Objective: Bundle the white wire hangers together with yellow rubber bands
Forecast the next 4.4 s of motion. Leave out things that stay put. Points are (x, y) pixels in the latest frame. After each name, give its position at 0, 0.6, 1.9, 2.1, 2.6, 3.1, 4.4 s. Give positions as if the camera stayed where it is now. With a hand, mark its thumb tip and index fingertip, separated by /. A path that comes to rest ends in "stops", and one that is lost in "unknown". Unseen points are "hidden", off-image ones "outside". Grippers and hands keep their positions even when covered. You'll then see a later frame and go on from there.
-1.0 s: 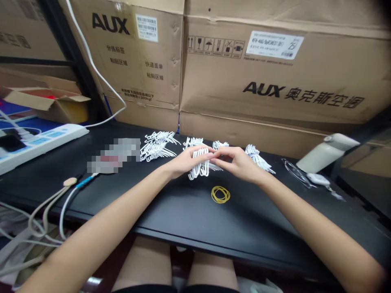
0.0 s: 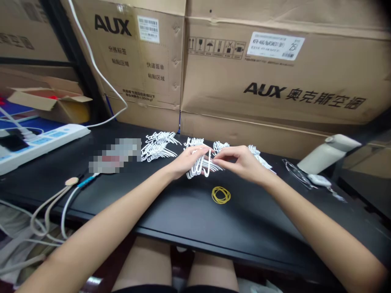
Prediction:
left hand: (210, 150)/(215, 153) (213, 151)/(216, 154) (214, 155)/(211, 157) (215, 157)/(210, 159) (212, 151)/(212, 152) (209, 144)/(207, 147) unknown
right hand: (215, 162)/(213, 166) (213, 160)/(212, 165) (209, 168)/(208, 170) (209, 167)/(207, 172) (205, 174)/(211, 174) (201, 173)/(206, 169) (213, 158)/(213, 160)

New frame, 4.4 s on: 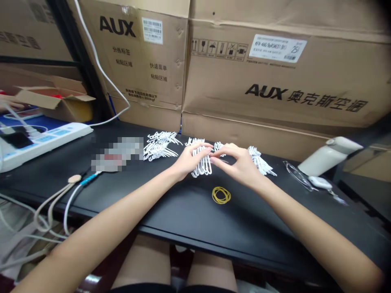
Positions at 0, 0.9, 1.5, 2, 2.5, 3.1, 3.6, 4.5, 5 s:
bunch of white wire hangers: (202, 162) (187, 155) (198, 168) (203, 169) (202, 170) (204, 170) (205, 173) (205, 169) (205, 166)
right hand: (214, 158)/(214, 160) (200, 164)/(199, 165) (231, 164)/(231, 166) (220, 174)/(219, 177) (218, 175)/(217, 179) (214, 177)/(214, 176) (215, 175)/(217, 176) (212, 178)/(214, 186) (209, 174)/(212, 181)

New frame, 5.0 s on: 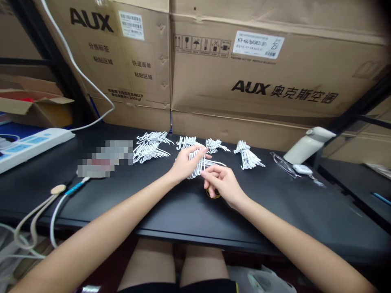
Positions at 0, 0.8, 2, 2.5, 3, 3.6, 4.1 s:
bunch of white wire hangers: (197, 164) (197, 165) (196, 166) (177, 151) (179, 149) (190, 163) (192, 164)
single white wire hanger: hidden hidden hidden (184, 161) (193, 162) (213, 157) (211, 159)
left hand: (208, 150)/(210, 152) (210, 154)/(210, 153) (209, 154)/(210, 155) (178, 132)/(181, 133) (181, 135)/(185, 135) (204, 151)/(204, 153) (204, 150)/(206, 154)
right hand: (202, 172)/(204, 178) (205, 176)/(209, 185) (215, 167)/(209, 174) (192, 164)/(191, 161) (199, 163)/(202, 166) (219, 159)/(221, 162) (216, 164)/(217, 166)

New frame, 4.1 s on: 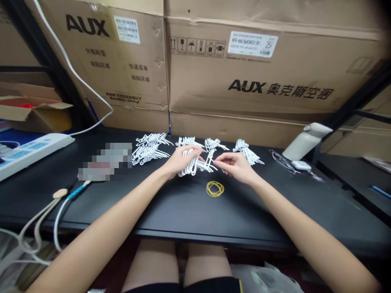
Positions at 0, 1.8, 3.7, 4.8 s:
left hand: (203, 150)/(205, 154) (207, 157)/(206, 162) stops
right hand: (214, 163)/(216, 165) (215, 168)/(212, 171) stops

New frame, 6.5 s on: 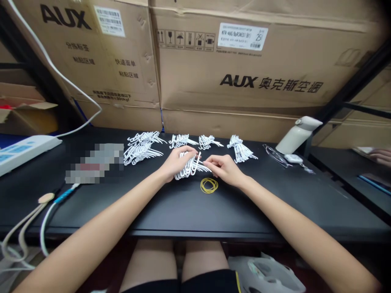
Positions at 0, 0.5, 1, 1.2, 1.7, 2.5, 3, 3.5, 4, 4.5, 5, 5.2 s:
single white wire hanger: (198, 161) (198, 163) (199, 166) (200, 167) (201, 169) (203, 168) (200, 168) (202, 168) (205, 169) (202, 167) hidden hidden
right hand: (205, 164)/(207, 171) (204, 165)/(208, 173) (200, 163)/(200, 163) (200, 162)/(201, 164) (202, 163)/(203, 162) (203, 161)/(202, 164) (201, 161)/(201, 162) (201, 160)/(200, 157) stops

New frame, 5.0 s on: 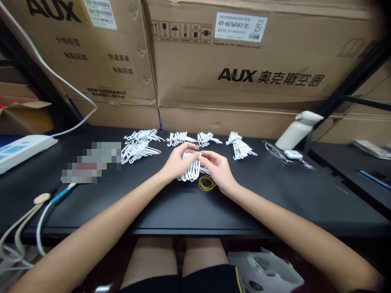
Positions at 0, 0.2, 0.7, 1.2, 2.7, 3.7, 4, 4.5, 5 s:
bunch of white wire hangers: (191, 168) (191, 167) (186, 161) (187, 161) (188, 162) (186, 161) (186, 161) (188, 162) (191, 157)
left hand: (200, 154)/(200, 150) (201, 153)/(199, 150) (194, 147)/(193, 147) (195, 147)/(193, 147) (198, 149)/(197, 150) (195, 147)/(196, 147) (197, 148)/(197, 149) (196, 144)/(197, 147) (193, 139)/(199, 144)
right hand: (198, 158)/(197, 155) (198, 159)/(199, 155) (201, 156)/(201, 156) (192, 169)/(197, 157) (195, 164)/(193, 156) (196, 166)/(195, 157) (197, 166)/(194, 160) (197, 165)/(195, 165) (200, 158)/(201, 156)

